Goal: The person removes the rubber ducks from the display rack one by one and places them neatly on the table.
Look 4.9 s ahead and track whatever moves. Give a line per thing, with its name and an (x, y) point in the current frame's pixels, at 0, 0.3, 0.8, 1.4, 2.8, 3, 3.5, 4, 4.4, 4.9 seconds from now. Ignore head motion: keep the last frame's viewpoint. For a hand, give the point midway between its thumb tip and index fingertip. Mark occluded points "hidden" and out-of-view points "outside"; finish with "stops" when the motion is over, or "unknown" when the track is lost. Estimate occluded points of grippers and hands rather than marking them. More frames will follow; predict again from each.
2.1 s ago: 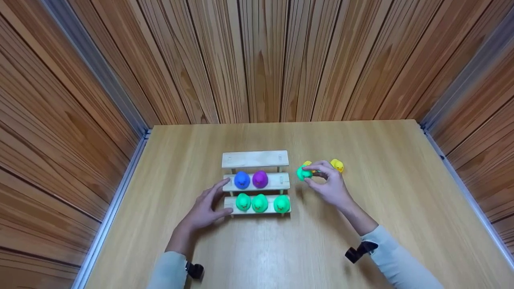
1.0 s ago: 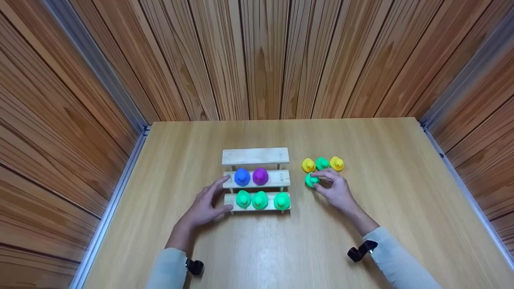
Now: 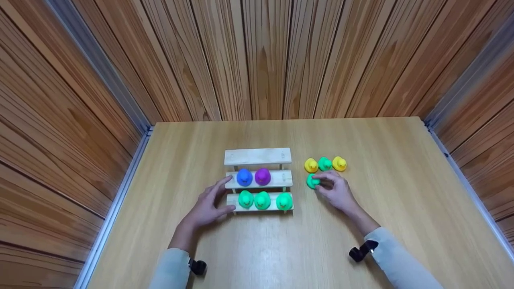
right hand: (317, 183) (318, 183) (319, 177) (313, 175) (279, 174) (273, 175) (265, 177) stops

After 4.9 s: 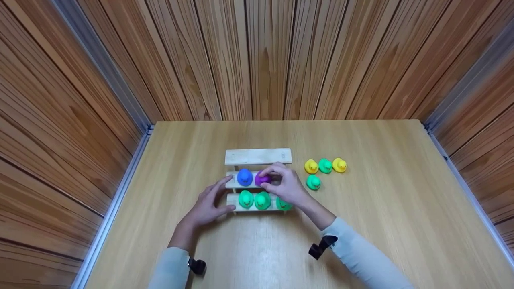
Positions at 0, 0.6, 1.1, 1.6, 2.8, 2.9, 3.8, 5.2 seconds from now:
purple rubber duck: (262, 179) (275, 176) (293, 173) (311, 173) (333, 177) (333, 178) (329, 182) (329, 183)
right hand: (263, 181) (276, 177) (297, 175) (314, 175) (336, 179) (336, 179) (334, 184) (331, 170)

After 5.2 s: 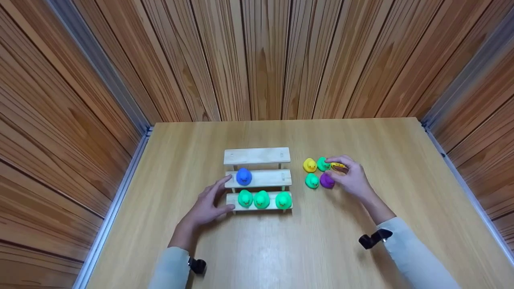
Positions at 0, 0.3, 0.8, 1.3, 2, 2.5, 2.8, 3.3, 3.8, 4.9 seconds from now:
right hand: (329, 168) (318, 168) (297, 170) (282, 171) (258, 176) (250, 177) (246, 178) (245, 178) (245, 180) (253, 178)

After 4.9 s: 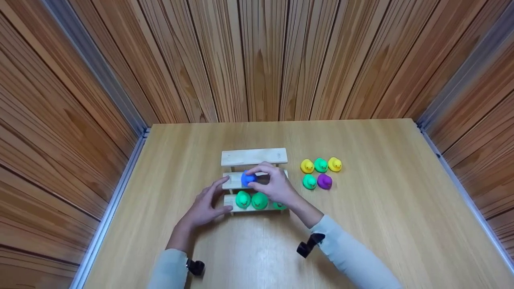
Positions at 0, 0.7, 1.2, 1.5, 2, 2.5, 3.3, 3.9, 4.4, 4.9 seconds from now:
blue rubber duck: (248, 179) (272, 177) (290, 175) (301, 174) (319, 174) (333, 174) (341, 180) stops
right hand: (250, 180) (276, 178) (294, 175) (305, 175) (325, 175) (338, 173) (345, 179) (345, 179) (345, 179) (343, 175)

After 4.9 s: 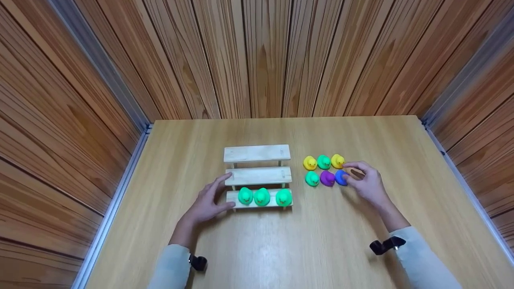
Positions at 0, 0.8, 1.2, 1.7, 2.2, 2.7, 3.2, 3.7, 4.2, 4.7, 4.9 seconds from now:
green rubber duck: (284, 197) (284, 197) (284, 197) (284, 197) (284, 198) (283, 198) (284, 198) (292, 198) (307, 193) (311, 192) (314, 194)
right hand: (346, 172) (321, 183) (305, 191) (291, 196) (285, 200) (284, 201) (285, 202) (294, 202) (310, 197) (316, 196) (318, 197)

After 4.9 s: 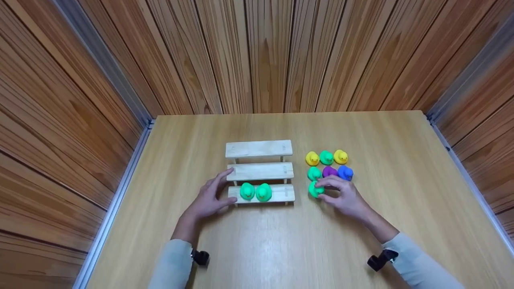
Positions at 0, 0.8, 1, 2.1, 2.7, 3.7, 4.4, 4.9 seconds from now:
right hand: (320, 193) (321, 194) (321, 194) (315, 186) (292, 191) (269, 194) (266, 195) (265, 197)

